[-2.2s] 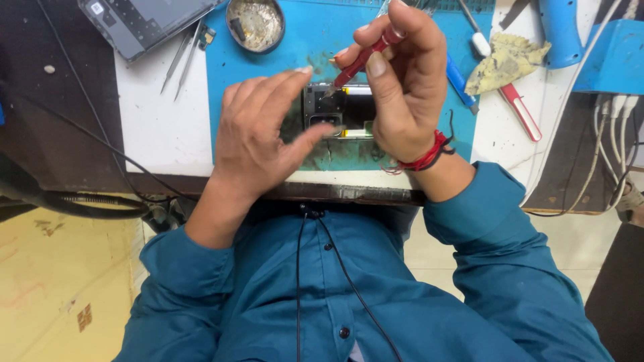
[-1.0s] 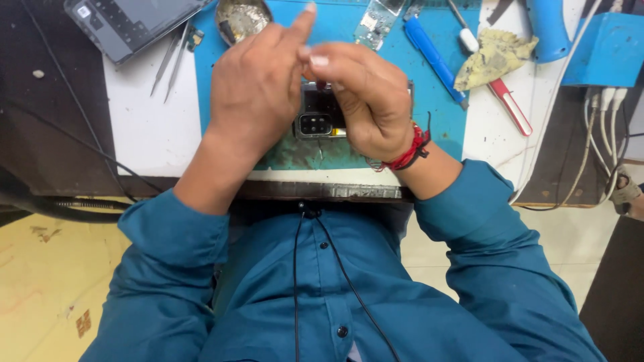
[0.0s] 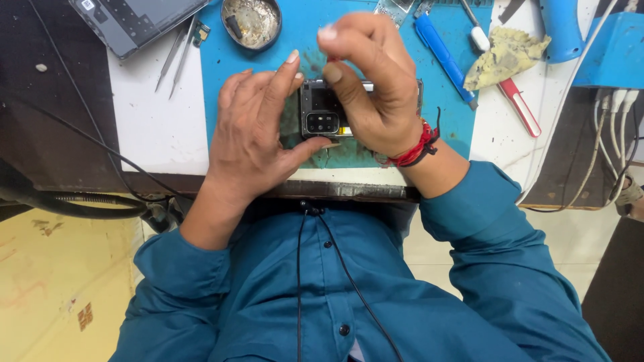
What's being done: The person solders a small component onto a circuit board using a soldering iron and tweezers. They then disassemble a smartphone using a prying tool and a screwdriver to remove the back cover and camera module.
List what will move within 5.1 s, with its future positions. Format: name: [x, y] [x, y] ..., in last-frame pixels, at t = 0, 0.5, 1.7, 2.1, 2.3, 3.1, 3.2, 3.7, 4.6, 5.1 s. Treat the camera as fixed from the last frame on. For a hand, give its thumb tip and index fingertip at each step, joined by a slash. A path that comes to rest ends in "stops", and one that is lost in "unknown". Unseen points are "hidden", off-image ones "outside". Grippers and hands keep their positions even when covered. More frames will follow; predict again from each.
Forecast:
red precision screwdriver: [331, 58] [329, 63] [312, 90] [311, 82] [311, 78] [309, 61] [314, 65] [314, 60] [313, 53] [364, 53]
round metal flux tin: [252, 22] [252, 22] [252, 22] [252, 22] [263, 5] [214, 11] stops
left hand: [329, 150]/[291, 54] [328, 152]/[289, 53] [305, 104]/[299, 95] [298, 49]/[318, 4] [290, 50]/[295, 1] [314, 108]/[293, 39] [313, 107]/[290, 42] [314, 108]/[291, 38] [315, 107]/[292, 37] [318, 52]/[329, 36]
right hand: [334, 64]/[325, 36] [334, 59]/[331, 22] [313, 76]/[305, 62] [308, 80]/[296, 66] [307, 80]/[297, 62] [315, 59]/[300, 33] [314, 60]/[300, 34] [307, 66]/[293, 42] [315, 57]/[305, 24] [377, 48]/[397, 8]

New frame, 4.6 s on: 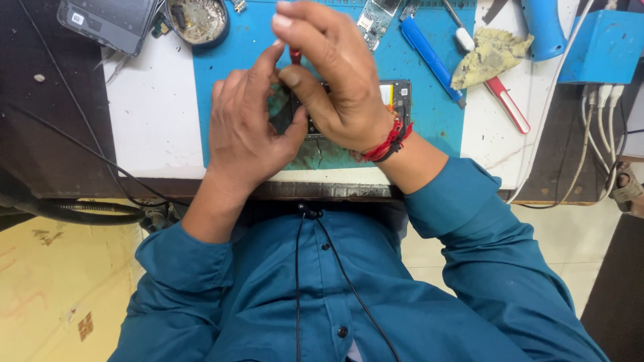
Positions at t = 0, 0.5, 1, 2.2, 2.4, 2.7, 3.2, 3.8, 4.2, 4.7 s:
red precision screwdriver: [295, 56] [346, 55] [309, 76] hidden hidden hidden [294, 71] [320, 94] [292, 120] hidden
left hand: [303, 110]/[276, 42] [303, 57]/[313, 40] [273, 87]/[252, 37] [289, 105]/[283, 84] [286, 114]/[291, 84] [305, 118]/[275, 59] [319, 142]/[272, 48] [280, 96]/[279, 88] [276, 79]/[277, 70] [277, 45]/outside
right hand: [298, 61]/[285, 28] [359, 49]/[374, 10] [311, 72]/[309, 45] [283, 126]/[261, 95] [292, 120]/[259, 95] [280, 118]/[262, 106] [305, 74]/[281, 42] [328, 98]/[343, 69] [293, 131]/[284, 127] [287, 116]/[277, 103]

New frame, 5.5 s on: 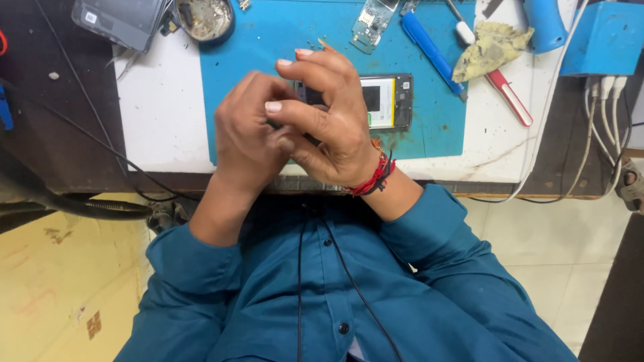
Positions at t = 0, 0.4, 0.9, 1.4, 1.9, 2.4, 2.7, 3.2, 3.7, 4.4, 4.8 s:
red precision screwdriver: hidden hidden hidden [298, 99] [352, 83] [366, 86] [339, 102] [341, 81] [341, 81] [352, 81] [344, 85]
left hand: [303, 106]/[292, 88] [298, 125]/[300, 89] [307, 113]/[292, 96] [304, 138]/[285, 54] [299, 112]/[294, 105] [299, 110]/[297, 104] [300, 111]/[296, 104] [302, 61]/[309, 36] [324, 134]/[300, 68] [334, 150]/[305, 66] [330, 148]/[306, 68]
right hand: [275, 141]/[274, 106] [273, 146]/[273, 107] [274, 143]/[274, 118] [300, 103]/[296, 75] [367, 86]/[392, 57] [375, 89]/[400, 62] [337, 103]/[347, 90] [339, 86]/[340, 60] [349, 84]/[345, 64] [358, 83]/[355, 58] [353, 88]/[352, 63]

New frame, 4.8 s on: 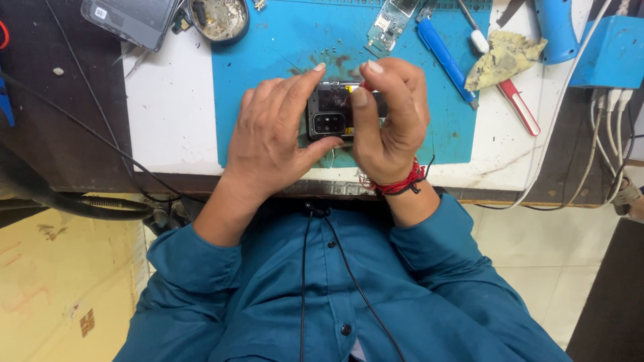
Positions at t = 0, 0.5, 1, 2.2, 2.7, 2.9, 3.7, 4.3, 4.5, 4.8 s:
red precision screwdriver: [359, 86] [385, 101] [355, 126] [332, 126] [330, 121] [329, 119] [331, 126] [329, 119] [319, 129] hidden
left hand: [339, 149]/[320, 67] [326, 121]/[323, 109] [313, 106]/[313, 98] [316, 45]/[333, 6] [319, 147]/[305, 72] [323, 141]/[307, 70] [328, 141]/[309, 71] [328, 143]/[308, 70] [316, 135]/[308, 68] [310, 134]/[303, 68]
right hand: [367, 89]/[369, 64] [404, 107]/[432, 84] [366, 133]/[385, 112] [322, 140]/[325, 130] [329, 137]/[328, 127] [330, 137]/[328, 126] [342, 127]/[337, 112] [336, 124]/[340, 108] [311, 136]/[306, 130] [299, 130]/[292, 118]

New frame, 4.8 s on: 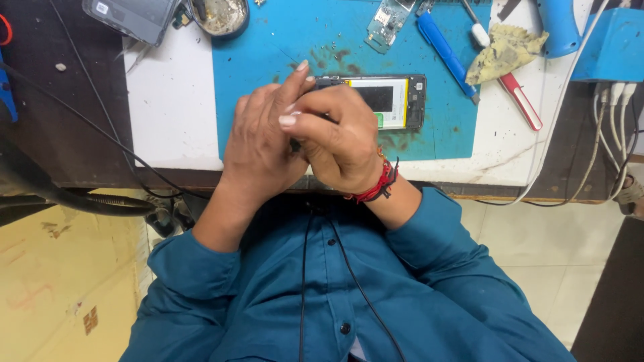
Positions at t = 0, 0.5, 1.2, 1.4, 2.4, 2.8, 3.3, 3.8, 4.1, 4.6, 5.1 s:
red precision screwdriver: hidden hidden hidden hidden hidden [319, 103] [414, 99] [386, 154] [397, 152] [390, 149] [390, 154]
left hand: [309, 131]/[301, 63] [311, 135]/[298, 61] [313, 132]/[298, 59] [312, 135]/[298, 60] [315, 137]/[293, 58] [324, 140]/[293, 59] [329, 141]/[318, 85] [332, 139]/[321, 99] [333, 139]/[321, 98] [335, 139]/[323, 98] [333, 140]/[317, 88]
right hand: [296, 126]/[289, 114] [302, 127]/[292, 119] [308, 118]/[301, 108] [306, 122]/[299, 111] [303, 125]/[301, 113] [330, 108]/[331, 82] [403, 94]/[397, 65] [372, 141]/[351, 123] [381, 120]/[355, 123] stops

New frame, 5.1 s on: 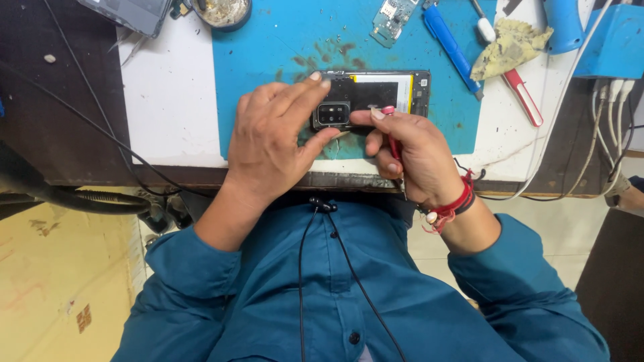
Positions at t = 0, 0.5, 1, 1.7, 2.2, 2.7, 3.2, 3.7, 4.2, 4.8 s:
red precision screwdriver: [395, 150] [397, 150] [388, 149] [414, 148] [382, 92] [345, 108] [333, 95] [328, 97] [328, 94] [348, 87]
black camera lens cover: [333, 114] [333, 114] [341, 112] [312, 126] [292, 136] [283, 127] outside [275, 2] stops
left hand: [336, 135]/[322, 80] [337, 132]/[326, 87] [346, 133]/[332, 92] [349, 147]/[329, 90] [308, 151]/[285, 103] [294, 136]/[271, 88] [288, 40]/outside [329, 138]/[302, 47] [331, 139]/[299, 49] [328, 130]/[306, 45]
right hand: [383, 113]/[359, 118] [381, 117]/[355, 116] [375, 115]/[359, 122] [422, 115]/[396, 112] [388, 94]/[433, 64] [337, 114]/[364, 99] [338, 94]/[333, 80] [336, 97]/[334, 76] [335, 93]/[332, 72] [329, 97]/[326, 82]

